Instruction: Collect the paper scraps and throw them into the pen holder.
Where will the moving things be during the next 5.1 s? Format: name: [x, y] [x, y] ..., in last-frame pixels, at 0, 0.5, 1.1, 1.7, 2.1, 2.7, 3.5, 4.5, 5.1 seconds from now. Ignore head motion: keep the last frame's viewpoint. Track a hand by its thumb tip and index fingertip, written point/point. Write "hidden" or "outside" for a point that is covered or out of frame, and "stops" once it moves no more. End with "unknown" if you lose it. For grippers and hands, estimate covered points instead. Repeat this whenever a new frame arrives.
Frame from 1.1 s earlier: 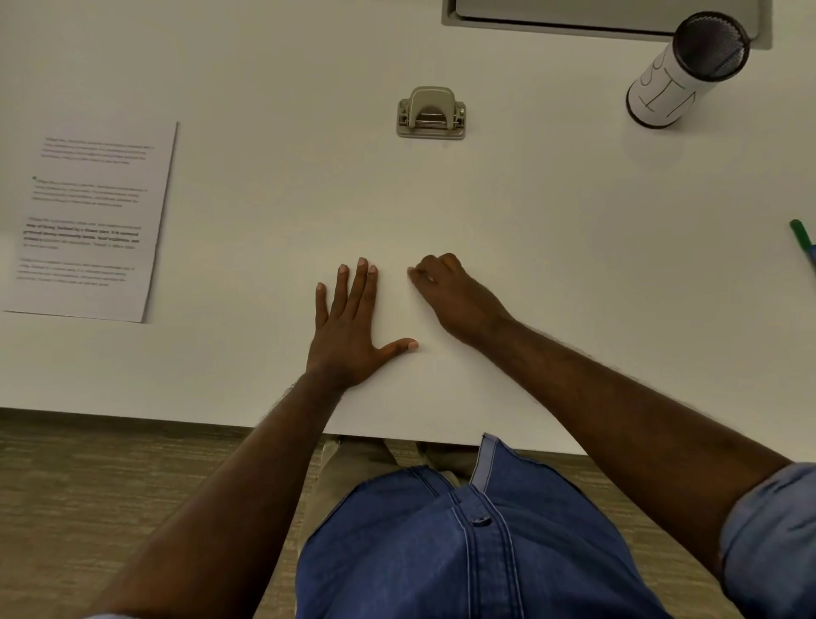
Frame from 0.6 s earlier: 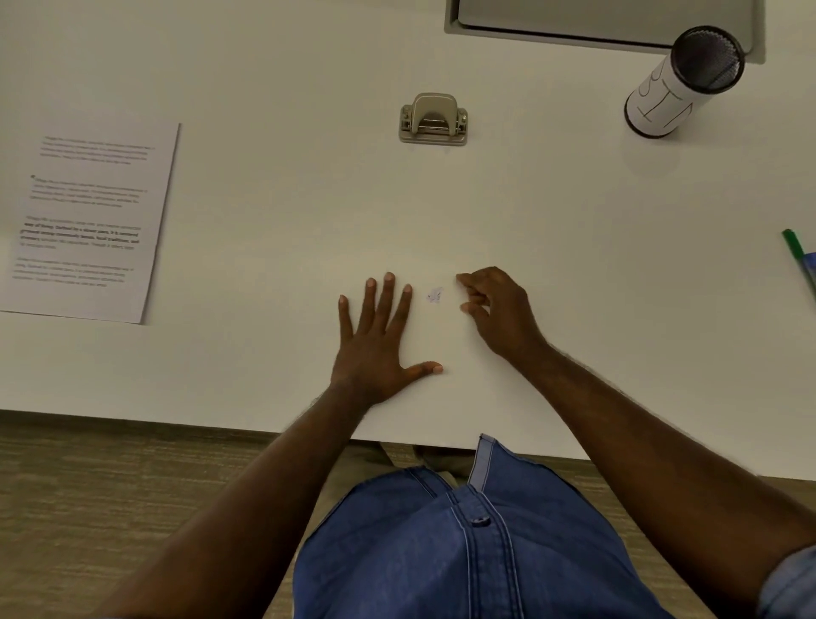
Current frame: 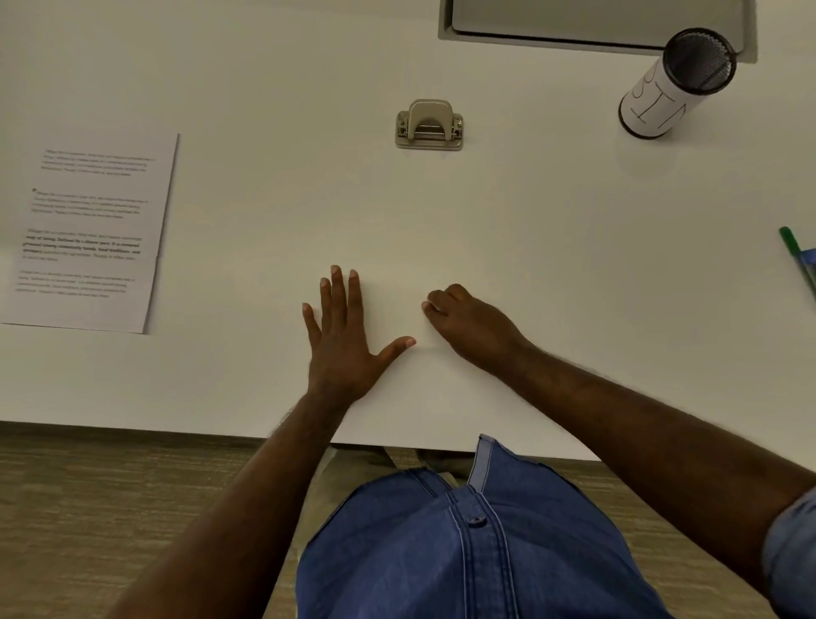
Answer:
small white paper scraps: hidden hidden [502, 281] [506, 290] [503, 299] [512, 318] [634, 202] [685, 82] [685, 82]
left hand: [412, 338]/[350, 274] [424, 335]/[370, 274] [435, 317]/[421, 287] [450, 303]/[445, 280] [452, 292]/[449, 291] [423, 251]/[420, 266] [541, 185]/[541, 189] [721, 18]/[734, 3] [607, 75]/[612, 53]
right hand: [450, 311]/[439, 309] [469, 326]/[454, 328] [503, 285]/[506, 278] [509, 291]/[513, 285] [507, 300]/[510, 294] [516, 319]/[520, 315] [642, 203]/[655, 195] [745, 30]/[745, 25] [701, 126]/[705, 107]

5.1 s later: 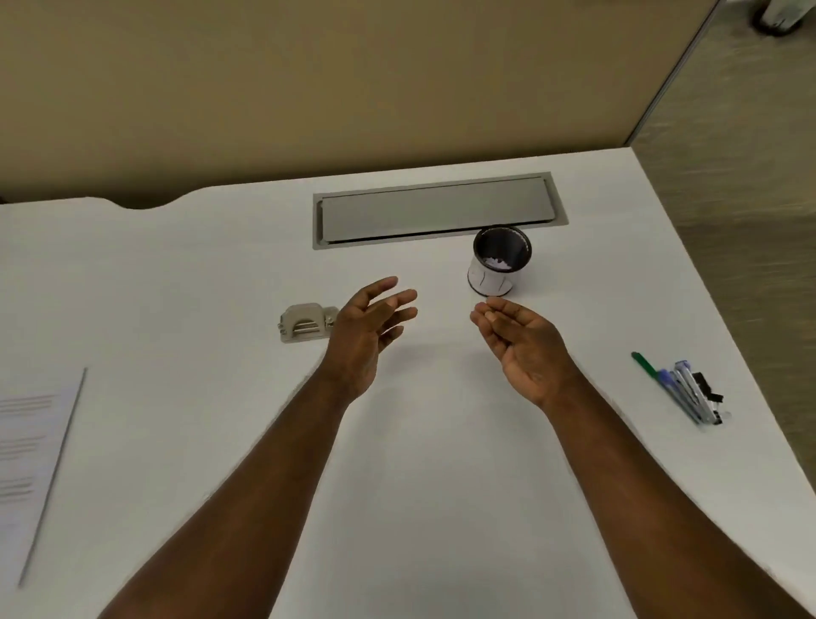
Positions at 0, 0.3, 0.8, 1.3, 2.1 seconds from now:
left hand: [396, 299]/[400, 281] [306, 433]/[299, 410] [264, 554]/[254, 489] [249, 568]/[237, 499] [267, 531]/[250, 471]
right hand: [491, 317]/[487, 304] [385, 444]/[387, 437] [329, 502]/[337, 489] [337, 496]/[328, 499] [386, 474]/[379, 474]

